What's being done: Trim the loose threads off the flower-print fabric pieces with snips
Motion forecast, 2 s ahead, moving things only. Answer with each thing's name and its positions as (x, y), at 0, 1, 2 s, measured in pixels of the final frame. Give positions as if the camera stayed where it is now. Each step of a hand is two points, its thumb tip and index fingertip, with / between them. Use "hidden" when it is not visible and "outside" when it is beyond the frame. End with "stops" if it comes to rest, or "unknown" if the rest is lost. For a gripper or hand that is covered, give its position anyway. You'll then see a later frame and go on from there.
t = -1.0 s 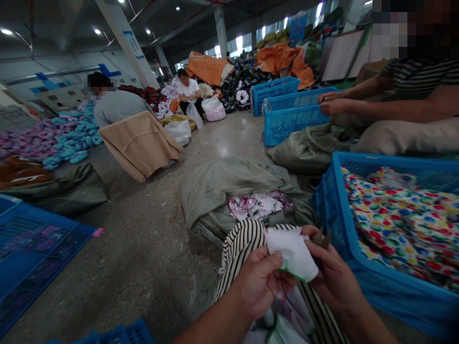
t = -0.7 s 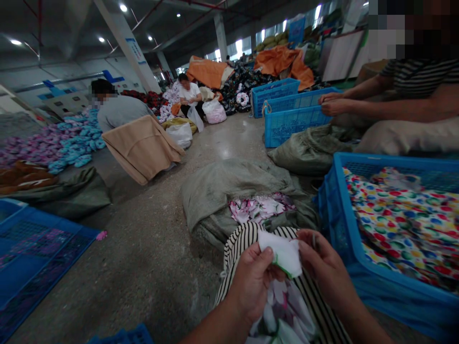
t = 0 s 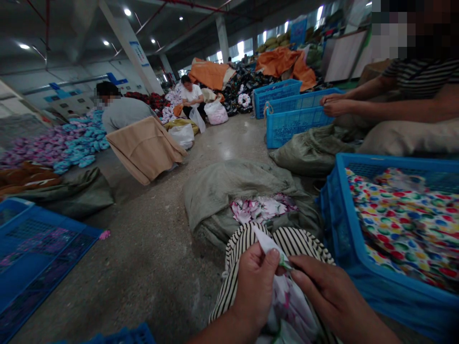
small dark thread snips: (290, 267) (303, 250) (303, 251)
white flower-print fabric piece: (271, 248) (288, 271) (284, 251)
left hand: (279, 249)/(282, 257) (281, 261)/(288, 266) (281, 251)/(282, 264)
right hand: (292, 275)/(283, 273) (295, 251)/(292, 265) (284, 250)/(287, 257)

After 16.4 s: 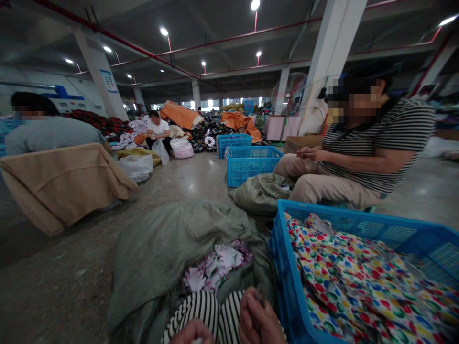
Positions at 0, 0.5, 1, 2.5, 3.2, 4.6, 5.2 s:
small dark thread snips: (259, 299) (256, 300) (257, 319) (256, 311) (266, 290) (277, 301) (284, 298)
white flower-print fabric piece: hidden (237, 330) (227, 325) (229, 342) (231, 342) (242, 318) (239, 312)
right hand: (250, 290)/(249, 306) (253, 301)/(238, 301) (241, 320)/(242, 324) (253, 318)/(243, 304) (266, 290)/(254, 286) (260, 299)/(256, 294) (268, 293)/(266, 296)

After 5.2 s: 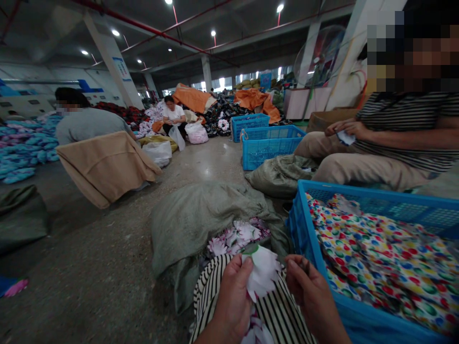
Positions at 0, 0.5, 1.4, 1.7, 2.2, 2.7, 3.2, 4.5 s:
small dark thread snips: (304, 265) (309, 265) (300, 260) (287, 272) (282, 275) (285, 272) (286, 277) (290, 279)
white flower-print fabric piece: (262, 270) (268, 272) (261, 272) (261, 276) (266, 281) (267, 279) (268, 281) (265, 277)
left hand: (254, 256)/(258, 253) (258, 255)/(259, 251) (254, 259)/(258, 257) (249, 268)/(259, 260) (254, 273)/(264, 265) (255, 268)/(261, 263) (255, 269)/(261, 263) (255, 257)/(259, 260)
right hand: (288, 259)/(285, 263) (298, 257)/(288, 262) (284, 256)/(285, 265) (289, 269)/(278, 268) (281, 271)/(277, 283) (282, 268)/(276, 271) (283, 270)/(286, 291) (281, 279)/(277, 264)

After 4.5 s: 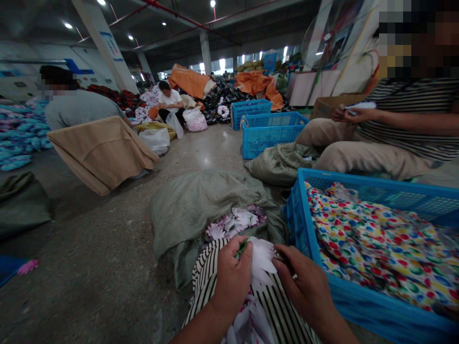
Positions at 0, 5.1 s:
small dark thread snips: (285, 262) (279, 252)
left hand: (252, 242)/(255, 244) (251, 328)/(251, 335)
right hand: (276, 262)/(273, 248) (270, 250)/(269, 261)

